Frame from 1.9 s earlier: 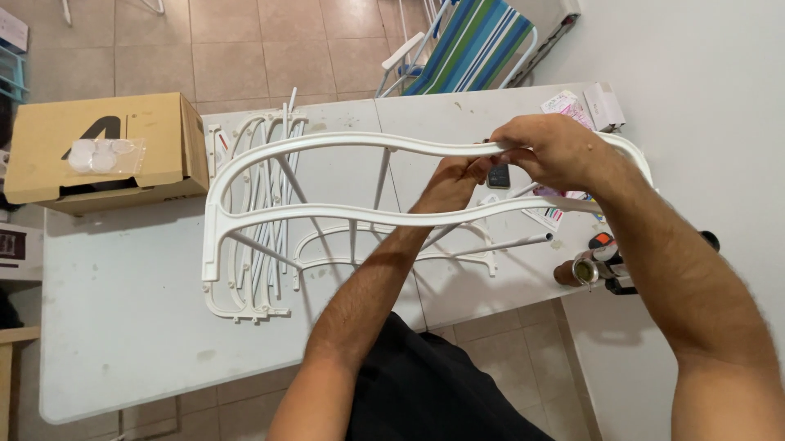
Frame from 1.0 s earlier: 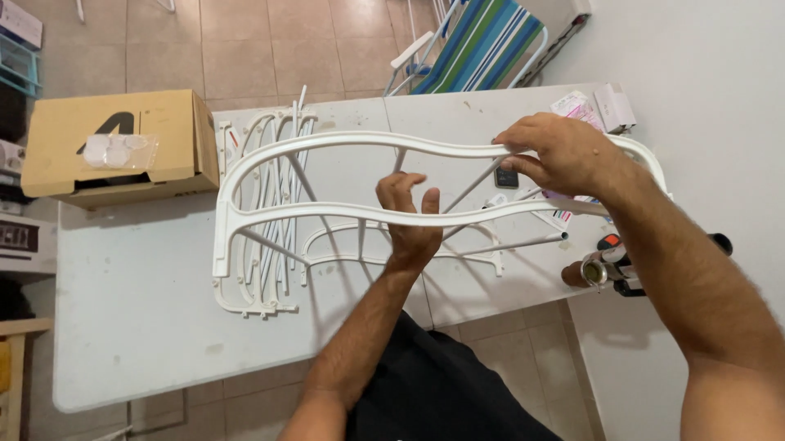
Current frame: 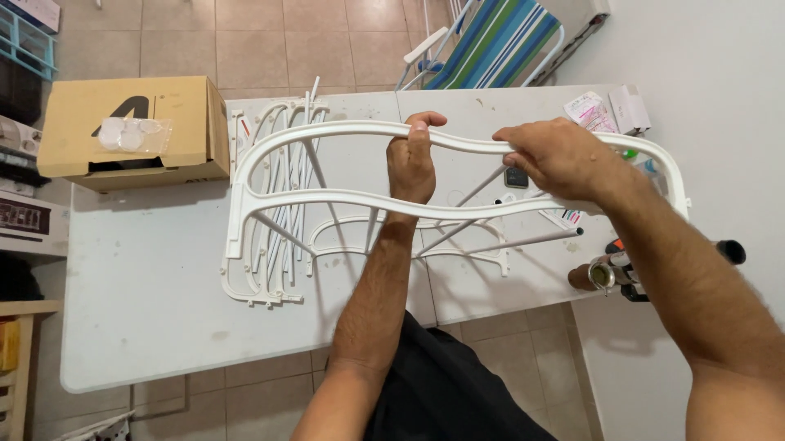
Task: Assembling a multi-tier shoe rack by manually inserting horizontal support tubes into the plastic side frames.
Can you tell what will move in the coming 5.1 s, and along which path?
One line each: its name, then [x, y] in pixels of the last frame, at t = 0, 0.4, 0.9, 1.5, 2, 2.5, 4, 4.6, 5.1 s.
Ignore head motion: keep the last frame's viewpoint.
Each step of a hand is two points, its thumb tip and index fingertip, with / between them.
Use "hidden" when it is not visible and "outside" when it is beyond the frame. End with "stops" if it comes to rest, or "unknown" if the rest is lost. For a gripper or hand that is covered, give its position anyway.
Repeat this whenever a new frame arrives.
white partly assembled shoe rack: [432, 198] [427, 190] [428, 187] [429, 189] [427, 189] [427, 188] [408, 174] [408, 190] [409, 191]
left hand: [421, 127]/[444, 124] [424, 174]/[412, 142] [472, 210]/[506, 206] [483, 200]/[492, 226] [491, 200]/[495, 222] [487, 202]/[496, 217] [454, 222]/[448, 201] [595, 161]/[598, 137] [591, 150]/[600, 149]
right hand: [504, 161]/[497, 144] [520, 157]/[489, 120] [513, 166]/[489, 127] [516, 169]/[492, 133] [513, 170]/[493, 133] [513, 170]/[490, 133] [585, 146]/[578, 116] [604, 160]/[597, 138] [607, 162]/[599, 142]

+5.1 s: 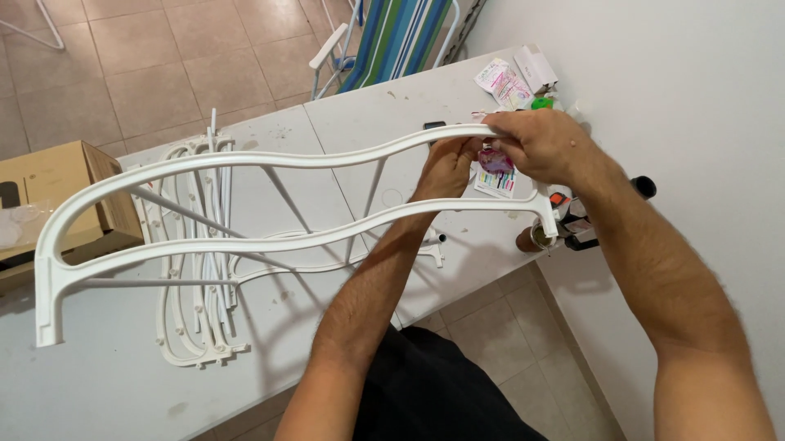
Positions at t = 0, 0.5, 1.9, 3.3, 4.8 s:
white partly assembled shoe rack: [316, 218] [319, 224] [300, 206] [291, 197] [288, 205]
left hand: [480, 135]/[490, 131] [492, 138]/[502, 130] [487, 127]/[492, 128] [431, 199]/[432, 222] [298, 234]/[343, 191]
right hand: [499, 143]/[487, 125] [502, 142]/[488, 125] [422, 256]/[430, 195] [444, 202]/[426, 182] [448, 208]/[427, 185]

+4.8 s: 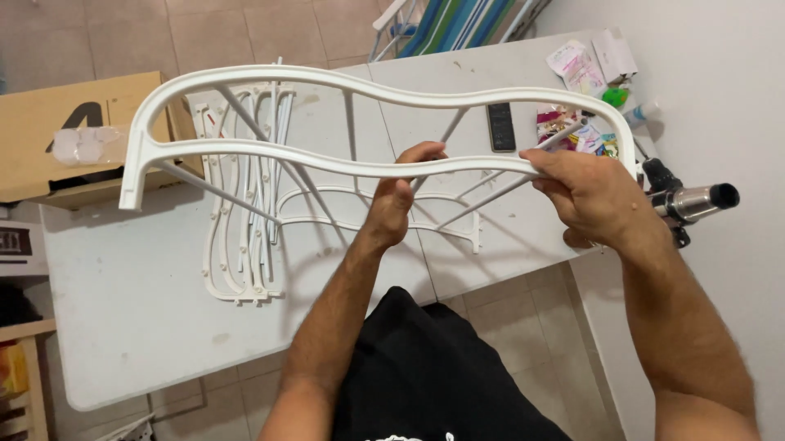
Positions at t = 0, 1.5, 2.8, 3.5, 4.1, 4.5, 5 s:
white partly assembled shoe rack: [380, 157] [385, 153] [394, 159] [423, 165] [459, 164] [461, 160] [465, 160]
left hand: [401, 184]/[439, 149] [422, 159]/[425, 185] [415, 179]/[418, 169] [620, 92]/[586, 108] [629, 98]/[598, 116] [632, 97]/[601, 115] [630, 93]/[593, 111]
right hand: [538, 182]/[519, 156] [540, 180]/[521, 157] [691, 121]/[686, 102] [577, 126]/[544, 134] [580, 125]/[551, 132] [586, 121]/[552, 132] [594, 121]/[558, 137]

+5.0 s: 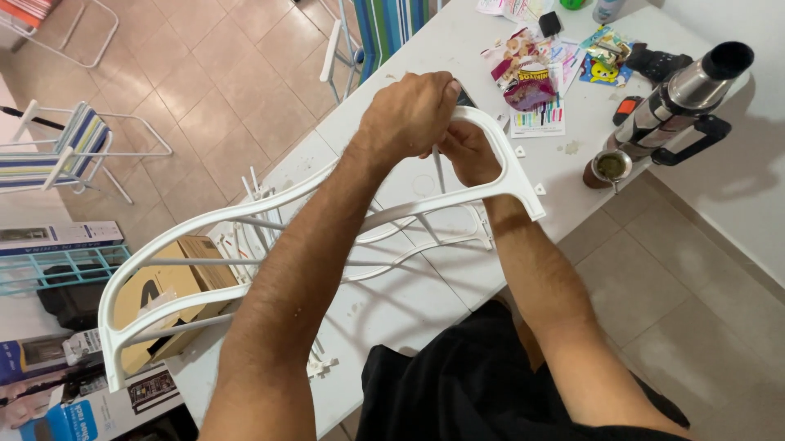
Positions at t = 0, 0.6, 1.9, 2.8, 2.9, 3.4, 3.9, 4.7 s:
white partly assembled shoe rack: [331, 233] [325, 247] [313, 267] [294, 260] [295, 261] [278, 275] [265, 277] [293, 270]
left hand: [450, 79]/[441, 107] [431, 65]/[439, 80] [263, 336]/[275, 321] [257, 211]/[272, 199] [255, 212]/[270, 207] [229, 234]/[253, 233] [204, 214]/[245, 231] [219, 320]/[226, 306]
right hand: [434, 125]/[426, 149] [501, 91]/[468, 64] [469, 140]/[448, 131] [248, 218]/[214, 214] [250, 217]/[215, 214] [242, 223]/[211, 219] [220, 251]/[198, 245] [251, 242]/[242, 226]

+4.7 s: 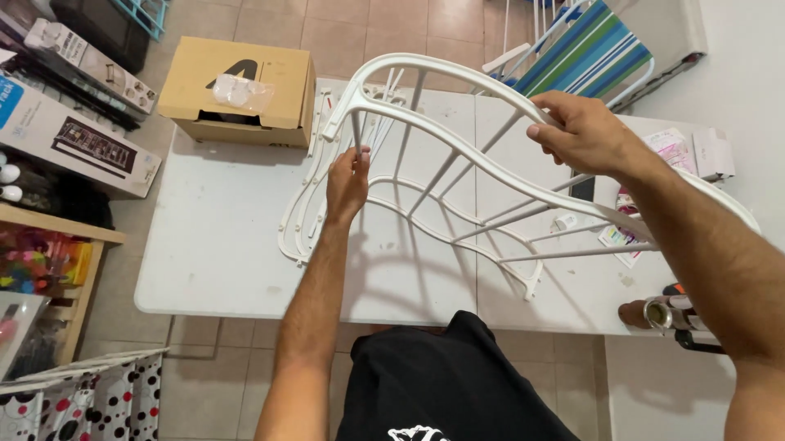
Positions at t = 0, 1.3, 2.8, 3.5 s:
white partly assembled shoe rack: [497, 178] [618, 150] [477, 232] [539, 254]
left hand: [366, 154]/[364, 149] outside [470, 219]/[496, 172] [303, 237]/[311, 192]
right hand: [534, 129]/[524, 111] [720, 201]/[728, 194] [682, 184]/[660, 183] outside/[743, 192]

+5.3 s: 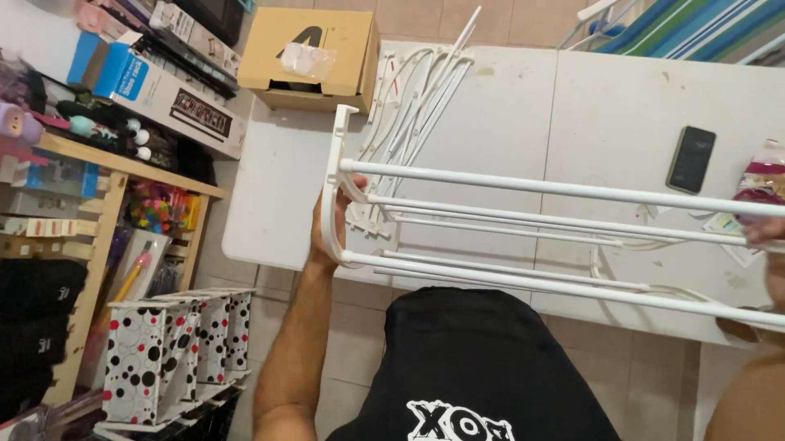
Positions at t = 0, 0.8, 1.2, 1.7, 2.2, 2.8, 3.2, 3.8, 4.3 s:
white partly assembled shoe rack: [564, 233] [547, 194] [563, 201] [573, 165] stops
left hand: [338, 197]/[355, 178] [278, 177]/[316, 149] [322, 188]/[400, 209] [415, 220]/[405, 200] [409, 213]/[407, 202] [413, 228]/[409, 204] [411, 217]/[408, 208] stops
right hand: outside/[752, 240] outside outside/[784, 237] [622, 238]/[644, 234] [515, 225]/[519, 222] [521, 222]/[525, 221] stops

